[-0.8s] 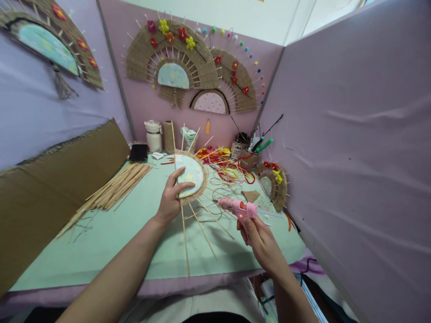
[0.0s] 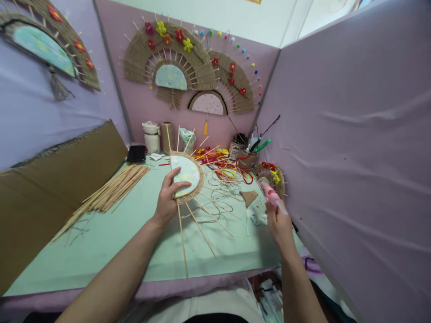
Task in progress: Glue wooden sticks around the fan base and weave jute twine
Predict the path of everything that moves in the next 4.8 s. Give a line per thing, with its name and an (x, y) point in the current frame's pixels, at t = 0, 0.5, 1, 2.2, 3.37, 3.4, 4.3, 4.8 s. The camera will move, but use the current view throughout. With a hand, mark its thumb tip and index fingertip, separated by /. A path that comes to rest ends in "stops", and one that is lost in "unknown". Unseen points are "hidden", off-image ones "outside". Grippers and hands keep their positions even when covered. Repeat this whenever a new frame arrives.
semicircular fan base with wooden spokes: (187, 176) (185, 175) (182, 174) (182, 174) (174, 170) stops
pink hot glue gun: (271, 196) (256, 206) (260, 214) stops
strand of jute twine: (217, 198) (217, 198) (212, 199) (205, 198) (203, 194) (203, 194) (221, 186) (226, 188)
left hand: (193, 193)/(190, 185) (191, 191)/(188, 183) (187, 186)/(184, 180) (186, 185)/(183, 179) (180, 182)/(176, 176) stops
right hand: (269, 202)/(264, 202) (249, 202)/(247, 195) (225, 193)/(218, 191) (202, 193)/(205, 197) (202, 185)/(205, 189) (203, 185)/(205, 188) (238, 166)/(235, 165) (247, 164)/(246, 165)

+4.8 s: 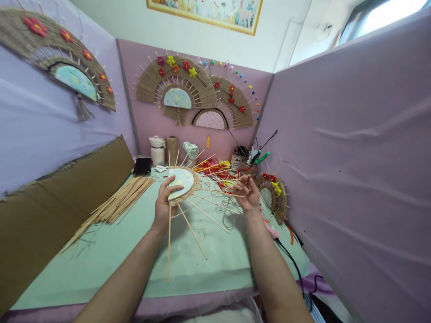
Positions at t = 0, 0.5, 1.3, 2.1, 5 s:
semicircular fan base with wooden spokes: (182, 183) (185, 185) (184, 184) (183, 184) (177, 191)
strand of jute twine: (229, 199) (222, 198) (220, 198) (209, 206) (210, 201)
right hand: (248, 176)/(247, 177) (229, 181)/(226, 178) (227, 184)/(229, 186) (210, 201)/(211, 207) (217, 193)/(210, 189)

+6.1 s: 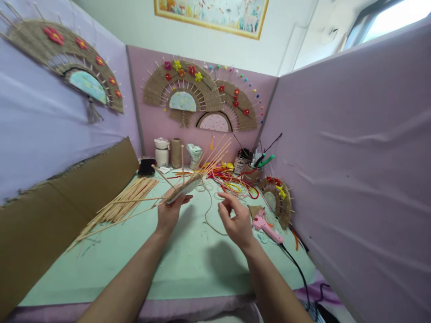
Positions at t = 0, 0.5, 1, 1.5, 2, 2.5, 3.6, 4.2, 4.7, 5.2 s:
semicircular fan base with wooden spokes: (183, 189) (184, 191) (188, 190) (191, 189) (190, 192) stops
pink hot glue gun: (266, 229) (262, 223) (277, 208) (266, 211) (250, 220) hidden (236, 221) (236, 221) (236, 221) (250, 223)
right hand: (221, 203)/(219, 193) (265, 227)/(268, 222) (277, 215)/(280, 209) (262, 216)/(252, 213) (245, 227)/(234, 218) unknown

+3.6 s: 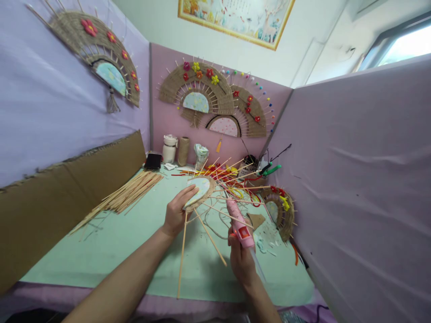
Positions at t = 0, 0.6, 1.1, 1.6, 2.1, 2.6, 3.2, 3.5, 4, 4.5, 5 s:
pink hot glue gun: (240, 226) (240, 226) (241, 226) (252, 230) (260, 233) (268, 239) stops
strand of jute twine: (217, 217) (217, 217) (217, 217) (217, 217) (217, 217) (221, 209) (221, 211) (222, 210) (224, 208) stops

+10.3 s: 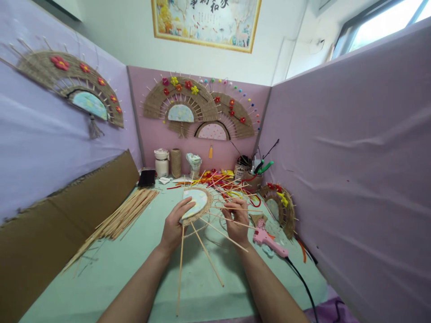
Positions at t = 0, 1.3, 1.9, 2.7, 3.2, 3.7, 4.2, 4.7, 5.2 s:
semicircular fan base with wooden spokes: (195, 203) (187, 199) (188, 199) (190, 200) (192, 201) (194, 202) stops
pink hot glue gun: (268, 241) (262, 233) (264, 235) (294, 209) (257, 210) (250, 209) stops
left hand: (194, 215)/(195, 203) (190, 212)/(190, 199) (191, 213)/(191, 200) (187, 214)/(193, 201) (186, 216)/(196, 204) (186, 218)/(199, 206) (183, 219)/(200, 206) stops
right hand: (224, 207)/(224, 206) (252, 229)/(250, 226) (267, 238)/(267, 238) (293, 215)/(276, 213) (259, 212)/(253, 224) (250, 212)/(250, 226) stops

